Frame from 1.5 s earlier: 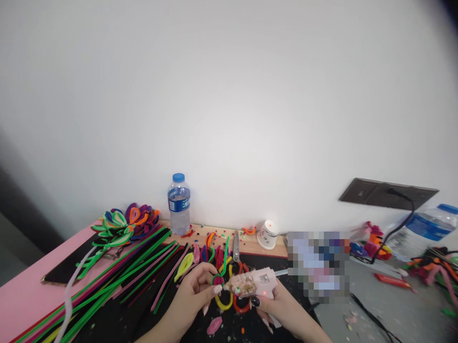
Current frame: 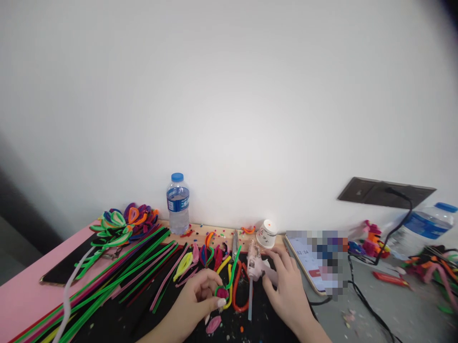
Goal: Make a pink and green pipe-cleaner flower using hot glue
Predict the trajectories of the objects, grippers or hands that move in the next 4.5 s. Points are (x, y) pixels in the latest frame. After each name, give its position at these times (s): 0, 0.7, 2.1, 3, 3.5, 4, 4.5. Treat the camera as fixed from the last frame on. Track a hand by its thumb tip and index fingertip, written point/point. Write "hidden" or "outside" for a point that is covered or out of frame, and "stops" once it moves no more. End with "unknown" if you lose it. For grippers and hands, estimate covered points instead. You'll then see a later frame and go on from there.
pink coil with green pipe cleaner: (224, 290) (231, 313) (231, 311) (231, 312) (230, 309) (229, 305) (228, 303)
left hand: (226, 300)/(220, 289) (230, 329)/(226, 315) (230, 326)/(228, 311) (229, 325)/(227, 313) (228, 321)/(227, 309) (228, 313)/(225, 303) (231, 309)/(224, 303)
right hand: (270, 274)/(263, 254) (250, 280)/(253, 289) (248, 283)/(258, 291) (248, 284)/(257, 292) (248, 283)/(258, 291) (250, 281)/(258, 289) (253, 277)/(256, 283)

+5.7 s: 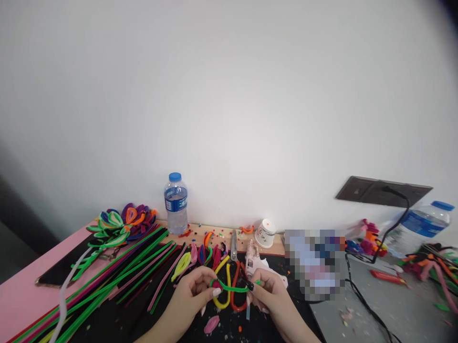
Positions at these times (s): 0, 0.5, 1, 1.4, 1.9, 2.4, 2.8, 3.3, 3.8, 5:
left hand: (221, 288)/(216, 283) (221, 288)/(215, 282) (222, 289)/(215, 283) (222, 288)/(214, 281) (222, 291)/(214, 282) (224, 297)/(213, 285) (224, 299)/(212, 284) (224, 303)/(211, 285) (225, 306)/(222, 288) (227, 311)/(221, 292)
right hand: (248, 281)/(254, 293) (248, 282)/(254, 294) (247, 283)/(253, 295) (245, 285)/(252, 295) (245, 286)/(251, 297) (244, 287)/(251, 296) (243, 288)/(250, 299) (242, 291)/(247, 301) (238, 297)/(247, 304) (235, 300)/(245, 304)

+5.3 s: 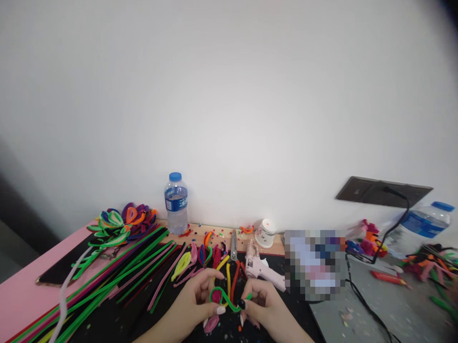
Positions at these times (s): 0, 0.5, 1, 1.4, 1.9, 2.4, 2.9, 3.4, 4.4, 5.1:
left hand: (225, 311)/(223, 282) (227, 310)/(221, 292) (227, 310)/(221, 290) (226, 308)/(217, 292) (227, 307)/(221, 289) (227, 308)/(222, 292) (227, 309)/(219, 288) (225, 312)/(216, 292) stops
right hand: (235, 302)/(246, 305) (235, 300)/(245, 304) (235, 300)/(245, 304) (236, 301)/(245, 305) (236, 300)/(245, 305) (237, 299)/(245, 305) (235, 300)/(245, 304) (236, 302)/(245, 306) (238, 300)/(243, 303) (237, 305)/(228, 306)

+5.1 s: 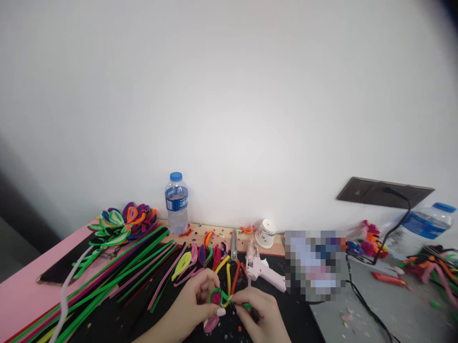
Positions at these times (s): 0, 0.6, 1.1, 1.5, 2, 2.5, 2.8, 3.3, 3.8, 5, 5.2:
pink coil with green pipe cleaner: (220, 297) (220, 298) (220, 298) (220, 297) (219, 298) (219, 298) (219, 298) (219, 298) (219, 299) (224, 291) (220, 281)
left hand: (228, 313)/(216, 293) (228, 313)/(215, 294) (228, 313)/(216, 294) (228, 313)/(216, 294) (227, 314)/(215, 294) (227, 314)/(215, 293) (227, 314)/(215, 295) (227, 314)/(215, 294) (228, 315)/(215, 295) (224, 293)/(222, 282) (220, 284)/(218, 273)
right hand: (238, 305)/(229, 306) (238, 306)/(229, 302) (237, 306)/(228, 307) (237, 307)/(227, 307) (237, 307)/(227, 308) (236, 308)/(227, 309) (237, 307)/(227, 308) (236, 308)/(226, 308) (236, 312)/(225, 311) (251, 289)/(241, 283) (271, 275)/(263, 254)

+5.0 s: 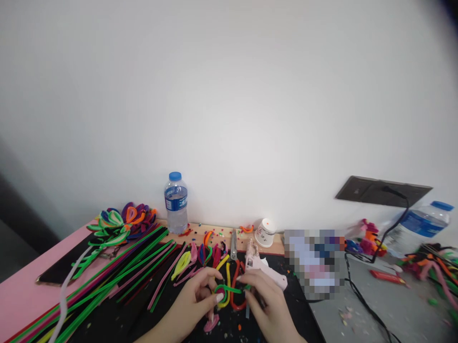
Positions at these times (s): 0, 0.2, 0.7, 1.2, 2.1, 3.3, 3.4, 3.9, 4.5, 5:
pale pink hot glue gun: (256, 265) (256, 265) (256, 265) (264, 263) hidden (248, 279) (248, 279) (247, 281) (248, 279) (249, 278)
pink coil with green pipe cleaner: (223, 290) (220, 280) (216, 273) (207, 262) (215, 271) (213, 267) (213, 267) (213, 267) (214, 267) (215, 270)
left hand: (224, 292)/(222, 281) (220, 283)/(217, 273) (215, 275)/(212, 267) (207, 264)/(204, 259) (214, 274)/(211, 267) (212, 270)/(208, 264) (212, 269)/(208, 264) (211, 269)/(208, 264) (213, 271)/(209, 265) (214, 273)/(210, 269)
right hand: (251, 288)/(240, 282) (270, 273)/(262, 253) (271, 277)/(263, 259) (256, 270)/(258, 277) unknown

